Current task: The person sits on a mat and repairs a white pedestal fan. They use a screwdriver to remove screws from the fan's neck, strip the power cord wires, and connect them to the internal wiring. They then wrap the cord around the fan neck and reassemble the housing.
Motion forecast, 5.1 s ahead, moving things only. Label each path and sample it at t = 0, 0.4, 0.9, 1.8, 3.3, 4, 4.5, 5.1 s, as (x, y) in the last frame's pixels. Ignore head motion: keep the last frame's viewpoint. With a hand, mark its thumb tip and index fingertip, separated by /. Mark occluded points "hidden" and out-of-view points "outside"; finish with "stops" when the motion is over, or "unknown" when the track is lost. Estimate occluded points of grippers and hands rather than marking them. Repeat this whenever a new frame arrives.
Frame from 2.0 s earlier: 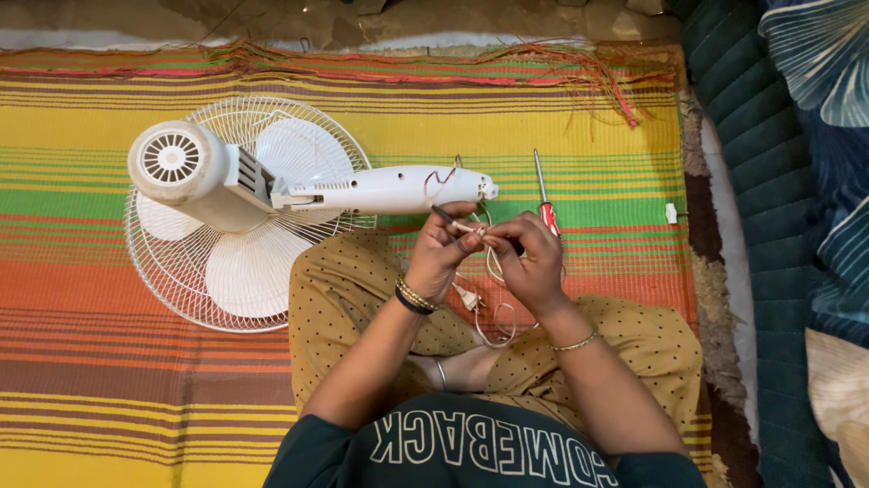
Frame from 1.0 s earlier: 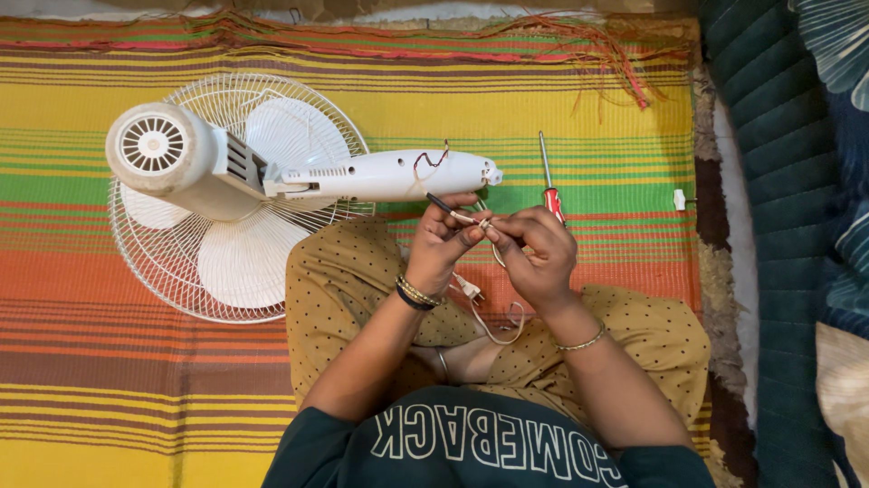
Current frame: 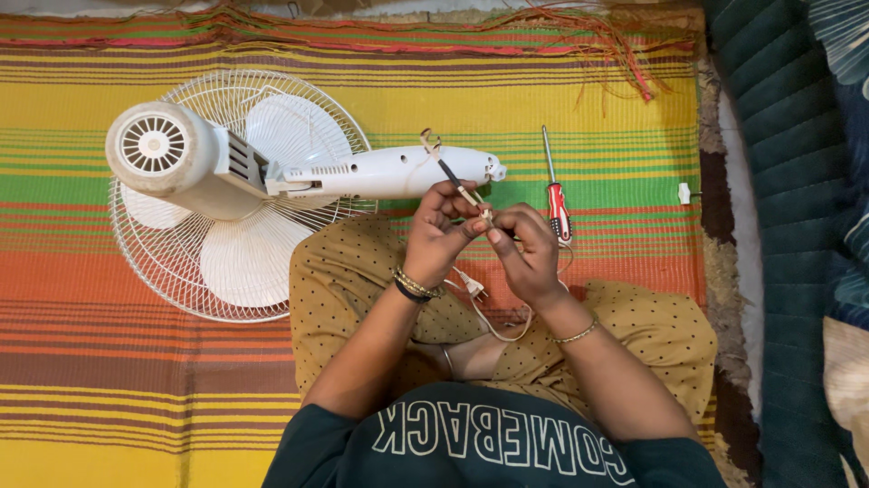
white power cord with plug: (487, 218) (488, 213) (490, 220) (494, 225) (485, 224) (478, 245) (481, 220) (482, 230)
left hand: (483, 225)/(470, 186) (475, 216)/(471, 188) (461, 211)/(460, 201) (415, 199)/(418, 190) (468, 224)/(457, 208) (460, 252)/(467, 235) (464, 220)/(464, 218) (470, 228)/(468, 222)
right hand: (493, 226)/(495, 227) (489, 221)/(496, 215) (482, 222)/(493, 213) (490, 230)/(501, 219) (503, 229)/(495, 249) (487, 245)/(480, 248) (488, 226)/(492, 219) (494, 228)/(484, 245)

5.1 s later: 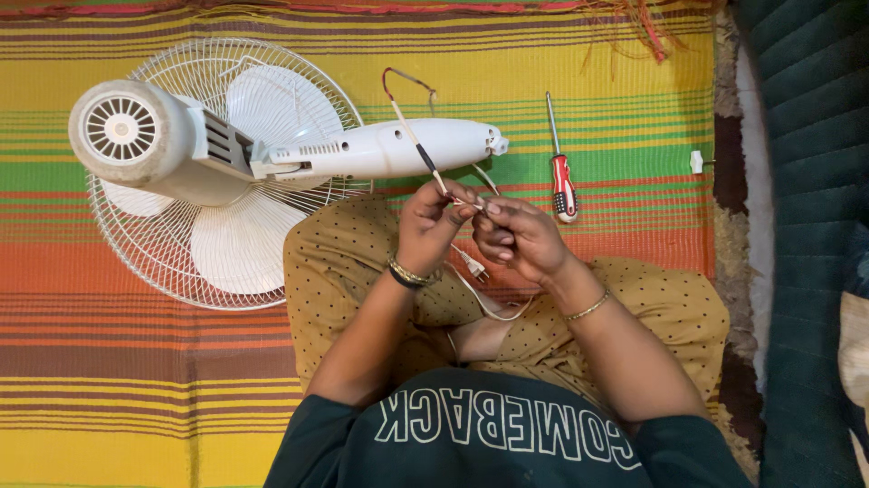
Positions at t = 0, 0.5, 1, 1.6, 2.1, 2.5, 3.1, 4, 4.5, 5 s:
white power cord with plug: (481, 206) (491, 185) (520, 159) (533, 194) (521, 197) (521, 201) (529, 203) (518, 232) (519, 226) (551, 234)
left hand: (468, 205)/(466, 198) (243, 183)/(255, 168) (316, 235)/(310, 238) (503, 215)/(491, 210) (505, 200)/(502, 202) (493, 190)/(497, 195) (517, 213)/(513, 215) (446, 193)/(413, 194) (432, 161)/(431, 179) (573, 136)/(556, 136)
right hand: (493, 204)/(483, 222) (503, 196)/(511, 190) (529, 163)/(540, 165) (546, 175)/(543, 181) (534, 177)/(528, 185) (546, 182)/(541, 190) (529, 200)/(546, 188) (542, 256)/(540, 257) (536, 266)/(530, 266) (607, 278)/(596, 277)

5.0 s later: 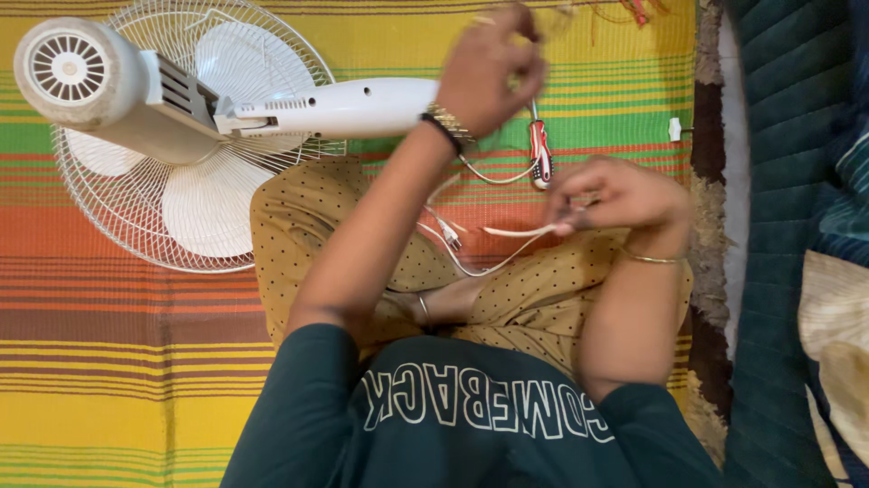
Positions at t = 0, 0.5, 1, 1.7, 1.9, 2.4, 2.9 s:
white pedestal fan: (217, 118) (217, 118) (222, 114) (206, 135) (202, 114) (229, 15) outside
white power cord with plug: (509, 182) (588, 198) (579, 130) stops
left hand: (540, 79)/(523, 79) (453, 136)/(445, 137) (402, 117)/(381, 115) (207, 254)/(227, 249) (176, 224)/(185, 220) (149, 114)/(87, 88) (287, 97)/(261, 57)
right hand: (566, 231)/(556, 230) (856, 127)/(827, 135) (528, 128)/(554, 79) (434, 142)/(439, 95) (431, 153)/(440, 116) (433, 169)/(450, 134) (479, 162)/(478, 138)

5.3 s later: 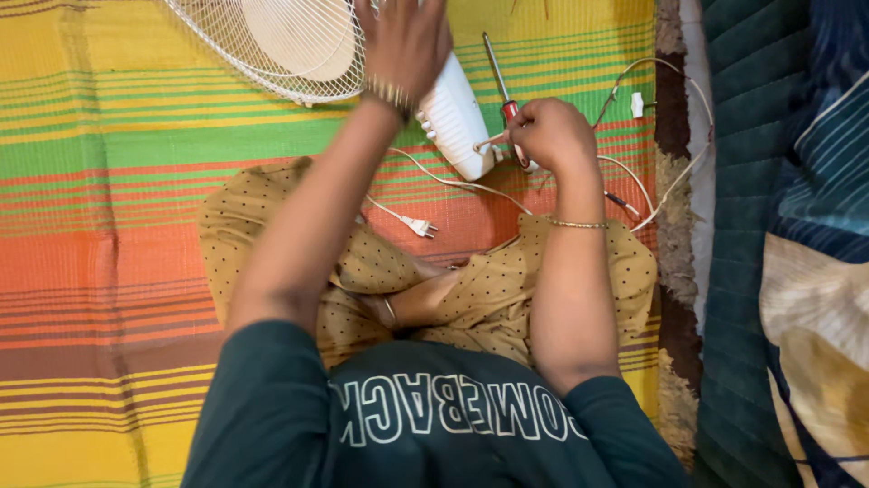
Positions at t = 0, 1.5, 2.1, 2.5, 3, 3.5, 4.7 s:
white pedestal fan: (360, 27) (351, 31) (363, 8) outside outside outside outside
white power cord with plug: (584, 160) (554, 173) (557, 176) (541, 176) (543, 186) stops
left hand: (441, 19)/outside (472, 158)/(430, 133) (468, 157)/(430, 126) (464, 151)/(441, 132) (469, 159)/(442, 135) (469, 155)/(436, 127) (471, 153)/(436, 125)
right hand: (512, 134)/(515, 131) (479, 149)/(485, 142) (490, 150)/(499, 142) (478, 153)/(481, 148) (480, 157)/(484, 153) (482, 147)/(484, 149) (490, 151)/(484, 149)

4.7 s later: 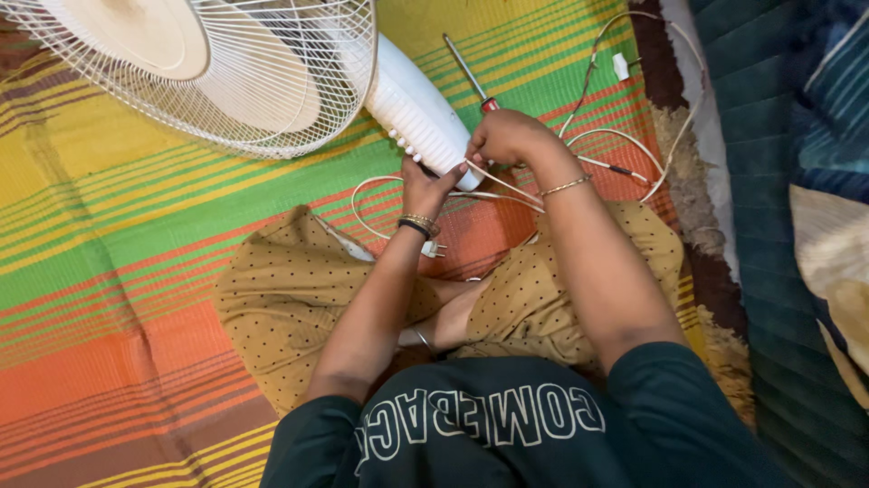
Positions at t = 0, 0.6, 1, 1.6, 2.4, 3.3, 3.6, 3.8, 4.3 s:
white pedestal fan: (299, 47) (306, 50) (308, 51) (308, 60) stops
white power cord with plug: (543, 183) (539, 205) stops
red-handled screwdriver: (486, 100) (490, 102) (551, 70) (544, 136) (508, 124) (516, 152) (501, 155) (497, 155) (493, 158)
left hand: (462, 167)/(423, 148) (465, 164)/(424, 135) (475, 186)/(435, 139) (473, 192)/(446, 150) (470, 191)/(437, 154) stops
right hand: (481, 160)/(474, 160) (491, 143)/(515, 126) (601, 78)/(615, 66) (589, 111)/(588, 110) (539, 88)/(537, 80) (542, 115)/(557, 115) (524, 118)/(538, 119) (518, 121)/(531, 120) (513, 125)/(527, 122)

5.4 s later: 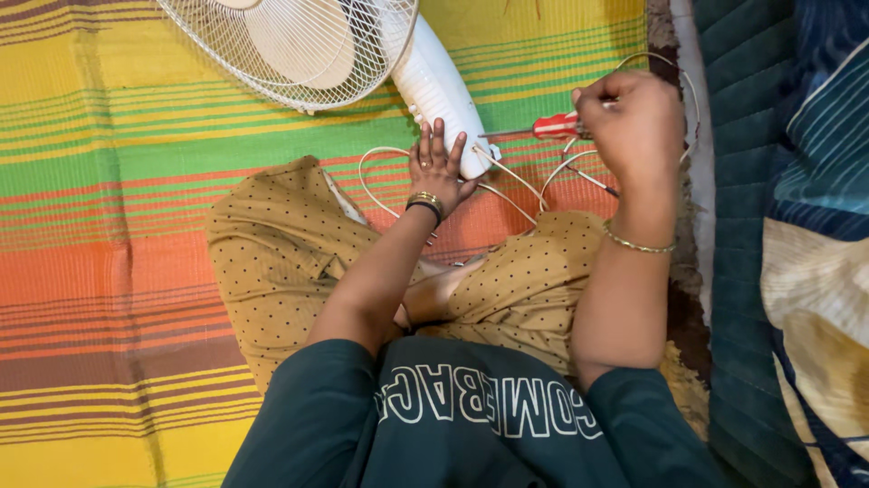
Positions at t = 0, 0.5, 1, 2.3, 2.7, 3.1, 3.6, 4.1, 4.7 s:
white pedestal fan: (353, 22) (350, 13) (351, 14) (349, 9) (366, 3) (366, 3) (366, 3) (355, 34) outside
white power cord with plug: (543, 203) (543, 203) (543, 203) (543, 203) (543, 203) (565, 202) (568, 234) (580, 360) (554, 406)
red-handled screwdriver: (540, 129) (527, 128) (517, 106) (520, 51) (512, 105) stops
left hand: (476, 181)/(462, 132) (476, 181)/(461, 131) (478, 180)/(464, 133) (472, 143)/(409, 103) (464, 174)/(439, 123) (451, 190)/(445, 179) (459, 199)/(449, 184) (446, 137)/(448, 120) (363, 94)/(421, 67)
right hand: (580, 90)/(589, 94) (561, 100)/(574, 106) (563, 98)/(577, 100) (543, 61)/(550, 56) (540, 86)/(542, 92) (521, 141)/(524, 145) (537, 139)/(546, 140) (532, 188)/(550, 193) (522, 143)/(517, 135)

